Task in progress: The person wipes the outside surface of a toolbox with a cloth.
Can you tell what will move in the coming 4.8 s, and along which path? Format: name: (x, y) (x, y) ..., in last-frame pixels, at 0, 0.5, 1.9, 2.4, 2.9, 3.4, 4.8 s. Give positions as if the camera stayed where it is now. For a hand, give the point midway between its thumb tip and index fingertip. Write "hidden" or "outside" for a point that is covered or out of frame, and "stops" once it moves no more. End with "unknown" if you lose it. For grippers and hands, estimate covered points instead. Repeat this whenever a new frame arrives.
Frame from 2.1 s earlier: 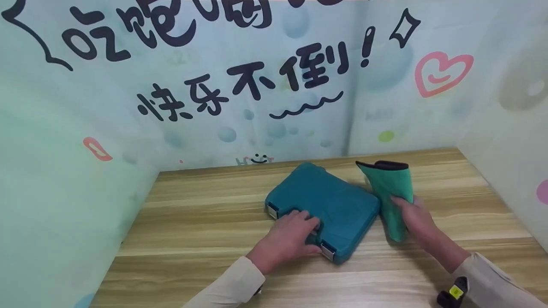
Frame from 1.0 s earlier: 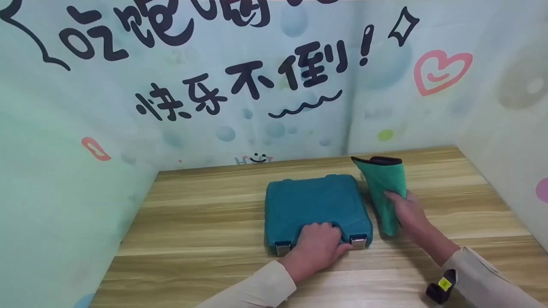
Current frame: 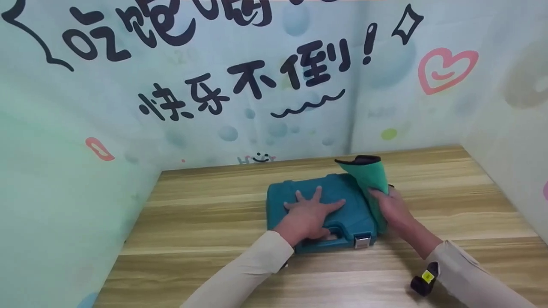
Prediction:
green cloth with black trim: (372, 187) (365, 177) (377, 203) (378, 201) (368, 183) (359, 170) (377, 206)
right hand: (369, 179) (364, 170) (369, 197) (373, 196) (367, 179) (357, 168) (370, 203)

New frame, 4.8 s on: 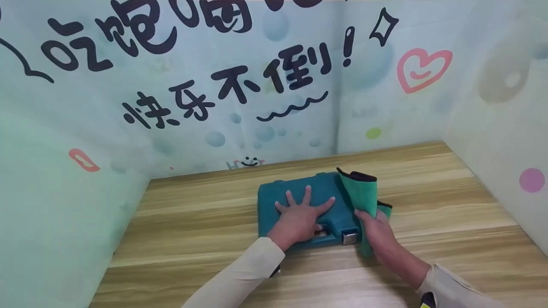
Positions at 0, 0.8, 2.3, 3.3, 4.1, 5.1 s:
green cloth with black trim: (364, 204) (353, 187) (363, 177) (374, 175) (378, 173) (349, 176)
right hand: (357, 201) (349, 181) (364, 169) (375, 167) (378, 165) (349, 168)

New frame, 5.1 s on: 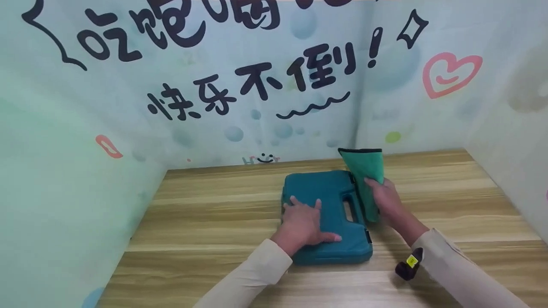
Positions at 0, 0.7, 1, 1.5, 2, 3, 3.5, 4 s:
green cloth with black trim: (366, 178) (358, 176) (360, 185) (358, 205) (359, 208) (352, 174) (351, 175) (358, 191)
left hand: (326, 213) (330, 224) stops
right hand: (366, 170) (353, 173) (354, 182) (348, 200) (349, 201) (350, 168) (350, 171) (355, 190)

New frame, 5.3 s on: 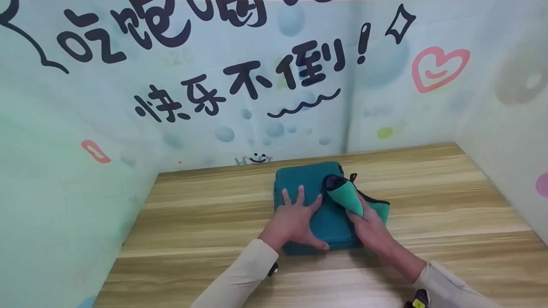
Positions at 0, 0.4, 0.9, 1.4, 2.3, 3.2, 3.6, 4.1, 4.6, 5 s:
green cloth with black trim: (356, 204) (354, 185) (355, 176) (357, 170) (364, 187) (393, 184) (398, 179) (397, 181) (396, 178) (380, 175)
right hand: (347, 191) (349, 181) (353, 169) (356, 160) (357, 182) (391, 175) (397, 170) (396, 172) (394, 169) (377, 167)

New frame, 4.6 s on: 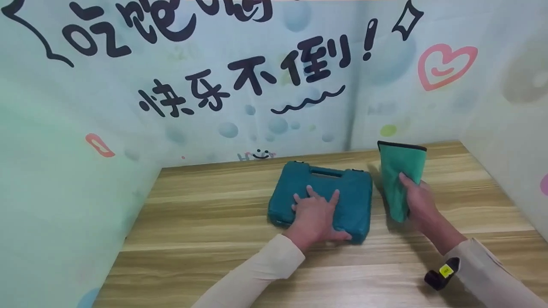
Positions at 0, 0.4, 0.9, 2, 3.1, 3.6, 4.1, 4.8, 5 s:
green cloth with black trim: (400, 176) (383, 173) (373, 187) (364, 172) (368, 179) (376, 201) (373, 199) (362, 172) (358, 165)
right hand: (398, 167) (381, 165) (367, 182) (361, 165) (363, 173) (366, 195) (364, 190) (358, 168) (356, 161)

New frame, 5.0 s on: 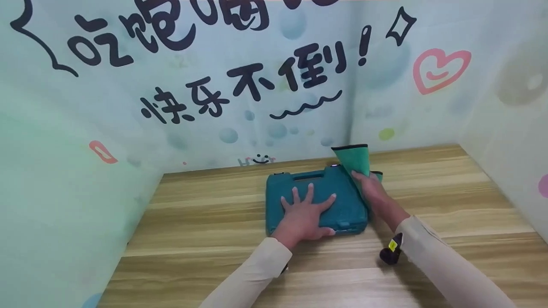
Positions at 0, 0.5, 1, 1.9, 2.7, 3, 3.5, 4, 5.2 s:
green cloth with black trim: (356, 169) (356, 168) (363, 186) (376, 216) (391, 188) (390, 189) (389, 189) stops
right hand: (355, 164) (352, 163) (355, 179) (368, 209) (389, 182) (391, 183) (387, 183) stops

